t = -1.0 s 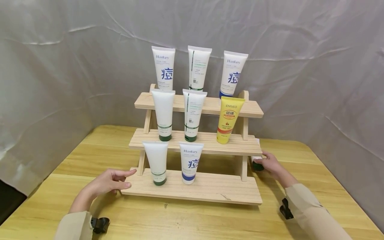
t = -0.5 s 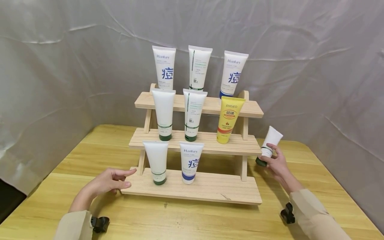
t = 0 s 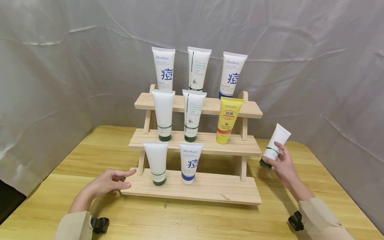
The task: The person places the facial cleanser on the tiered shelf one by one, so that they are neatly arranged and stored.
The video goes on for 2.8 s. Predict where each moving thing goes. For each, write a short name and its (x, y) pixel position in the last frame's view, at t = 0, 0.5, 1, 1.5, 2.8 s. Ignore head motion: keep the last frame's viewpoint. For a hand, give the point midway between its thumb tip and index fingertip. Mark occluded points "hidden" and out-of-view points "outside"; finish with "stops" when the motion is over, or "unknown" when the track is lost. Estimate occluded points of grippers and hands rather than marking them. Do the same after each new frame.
white cleanser tube with green cap: (275, 145) (287, 140) (285, 140) (262, 147) hidden
right hand: (269, 150) (285, 144) (280, 148) (254, 160) unknown

